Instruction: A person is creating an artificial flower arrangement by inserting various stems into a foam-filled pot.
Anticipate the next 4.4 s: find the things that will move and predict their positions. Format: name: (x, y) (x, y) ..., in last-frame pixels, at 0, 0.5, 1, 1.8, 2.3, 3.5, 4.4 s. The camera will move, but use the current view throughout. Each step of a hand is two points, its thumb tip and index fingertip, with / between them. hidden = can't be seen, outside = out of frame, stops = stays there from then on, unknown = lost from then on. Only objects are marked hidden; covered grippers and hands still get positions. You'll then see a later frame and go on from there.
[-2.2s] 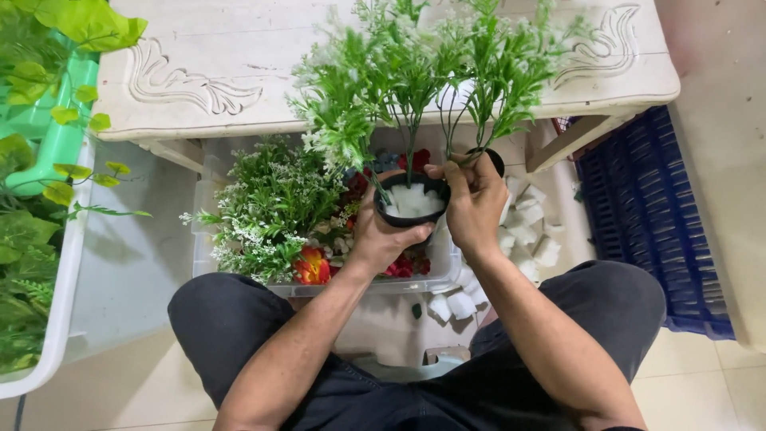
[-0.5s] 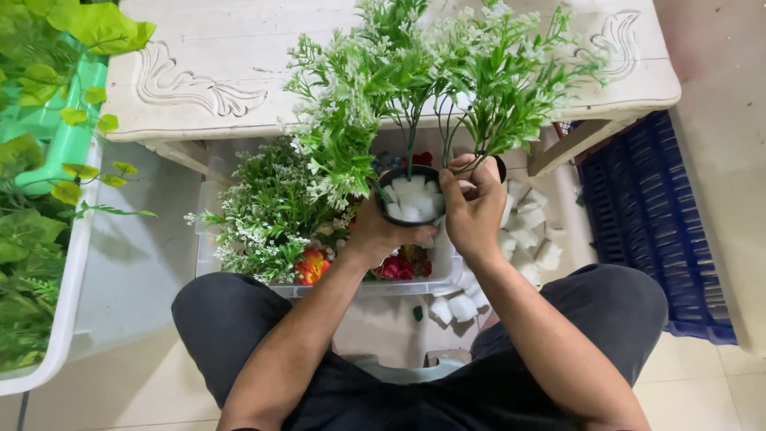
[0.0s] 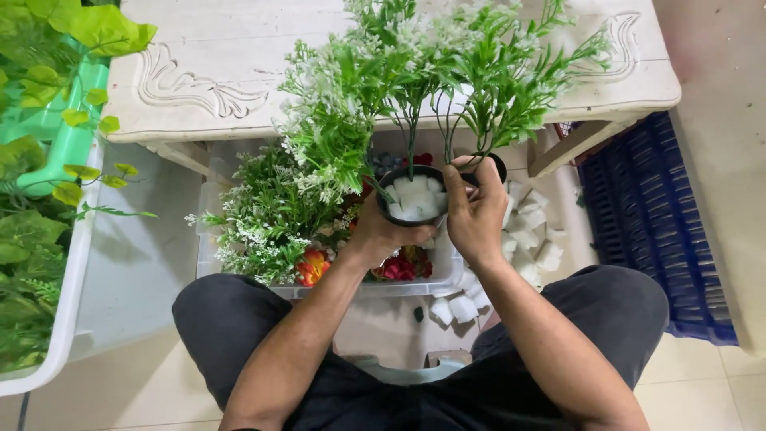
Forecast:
left hand: (442, 240)/(422, 187) (437, 243)/(422, 186) (396, 186)/(387, 131) (370, 152)/(384, 131) (341, 144)/(372, 130) (344, 144)/(359, 139) (360, 152)/(370, 153)
right hand: (452, 167)/(452, 165) (447, 171)/(447, 165) (443, 174)/(430, 161) (440, 179)/(428, 184) (439, 179)/(428, 183) (431, 187)/(420, 190) (431, 185)/(421, 189)

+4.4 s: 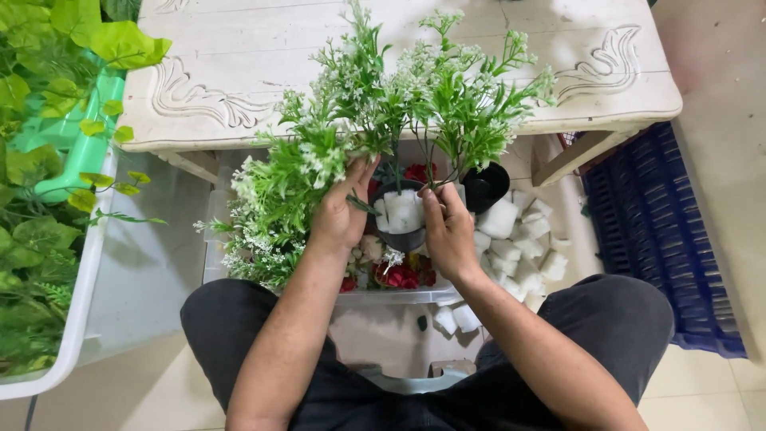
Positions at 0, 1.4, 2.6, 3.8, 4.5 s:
black pot with foam and green sprigs: (401, 214) (398, 216) (404, 212) (408, 196) (401, 134)
left hand: (359, 161)/(369, 162) (385, 178)/(374, 162) (400, 182)/(364, 163) (385, 183)/(374, 160) (421, 159)/(375, 117)
right hand: (430, 194)/(420, 198) (429, 198)/(417, 197) (431, 197)/(416, 192) (441, 180)/(426, 176) (443, 119)/(431, 108)

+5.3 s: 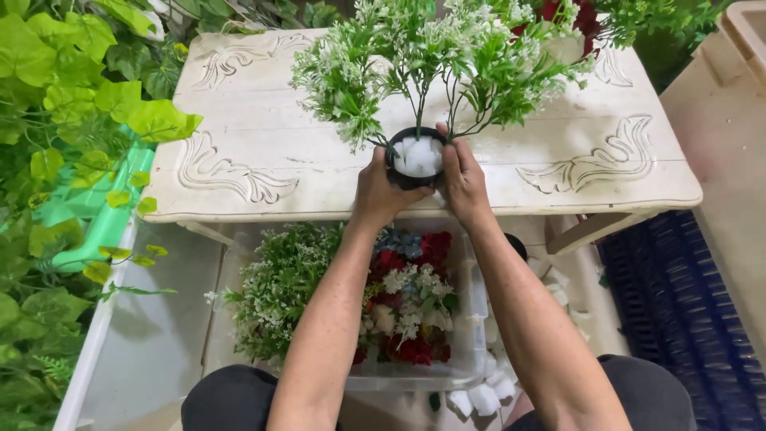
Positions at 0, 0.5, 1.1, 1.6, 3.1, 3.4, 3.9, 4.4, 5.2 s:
left hand: (430, 193)/(397, 157) (429, 192)/(397, 152) (394, 141)/(370, 138) (382, 146)/(363, 132) (415, 161)/(396, 130) (417, 162)/(400, 139) (416, 162)/(398, 140) (415, 162)/(398, 136) (411, 174)/(406, 139)
right hand: (439, 144)/(432, 122) (430, 151)/(432, 123) (423, 158)/(425, 137) (423, 156)/(425, 136) (421, 158)/(424, 131) (430, 159)/(431, 142) (431, 162)/(432, 148) (428, 161)/(430, 135) (424, 167)/(425, 140)

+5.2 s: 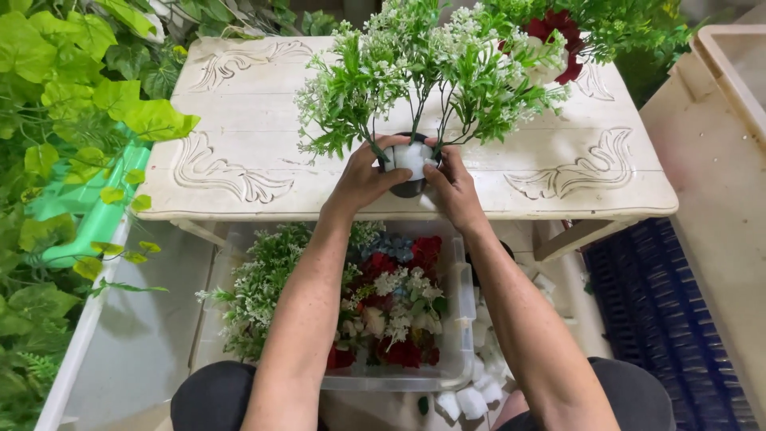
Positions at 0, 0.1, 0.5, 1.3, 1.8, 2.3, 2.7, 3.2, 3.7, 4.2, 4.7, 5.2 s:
left hand: (411, 173)/(408, 139) (411, 172)/(408, 139) (417, 166)/(399, 125) (417, 166)/(392, 127) (386, 155)/(380, 142) (394, 154)/(377, 154) (394, 157)/(384, 159) (402, 152)/(382, 126) (414, 164)/(399, 134) (414, 161)/(398, 135) (413, 163)/(396, 139) (421, 159)/(399, 139)
right hand: (425, 166)/(426, 141) (425, 165)/(424, 140) (424, 164)/(426, 134) (421, 164)/(425, 132) (411, 170)/(422, 139) (402, 172)/(424, 140) (398, 172)/(421, 137) (403, 172)/(431, 131) (435, 154)/(429, 136) (427, 160)/(425, 126) (427, 170)/(418, 126) (430, 153)/(423, 122)

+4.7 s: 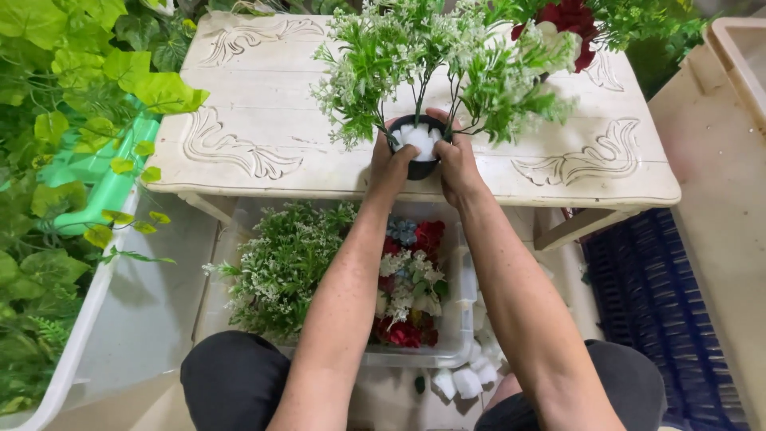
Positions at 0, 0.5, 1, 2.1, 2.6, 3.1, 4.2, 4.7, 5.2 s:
red hydrangea flower: (429, 236) (429, 236) (429, 236) (429, 236) (429, 236) (416, 234) (421, 238) (411, 217) (419, 222)
left hand: (422, 147)/(406, 122) (431, 142)/(408, 122) (428, 142)/(403, 118) (397, 242)/(388, 227) (390, 292)/(377, 266) (389, 279)/(376, 271) (405, 234)/(412, 220) (412, 234)/(412, 228) (417, 236)/(410, 220)
right hand: (436, 154)/(429, 109) (441, 136)/(435, 104) (442, 142)/(438, 105) (431, 236)/(431, 229) (401, 284)/(411, 275) (407, 264)/(410, 251) (449, 239)/(465, 223) (430, 240)/(436, 237) (429, 241)/(430, 237)

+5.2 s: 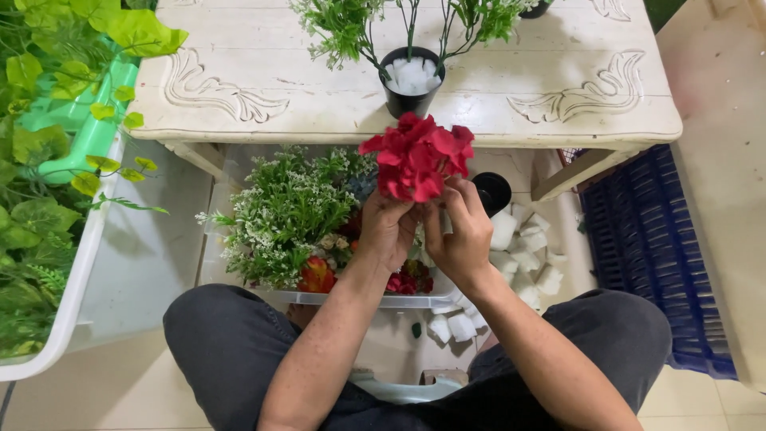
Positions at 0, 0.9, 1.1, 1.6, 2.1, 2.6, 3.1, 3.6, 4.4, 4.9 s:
black pot with foam and green sprigs: (412, 81) (412, 81) (412, 81) (412, 81) (422, 85) (400, 182) (407, 201) (409, 203) (414, 199) (419, 199)
red hydrangea flower: (416, 156) (429, 145) (436, 148) (463, 145) (448, 150) (452, 151) (418, 144) (419, 148) (420, 148) (429, 154)
left hand: (415, 191)/(408, 174) (428, 187)/(405, 178) (425, 186)/(406, 179) (401, 134)/(383, 115) (445, 110)/(404, 74) (441, 205)/(398, 166) (445, 221)/(399, 183) (443, 217)/(384, 176) (381, 176)/(411, 183) (420, 203)/(401, 186)
right hand: (427, 193)/(428, 188) (426, 201)/(426, 178) (427, 196)/(428, 183) (445, 182)/(445, 190) (450, 189)/(442, 196) (460, 182)/(454, 206) (439, 209)/(439, 214) (436, 222)/(435, 217) (405, 219)/(428, 201) (405, 217)/(432, 211)

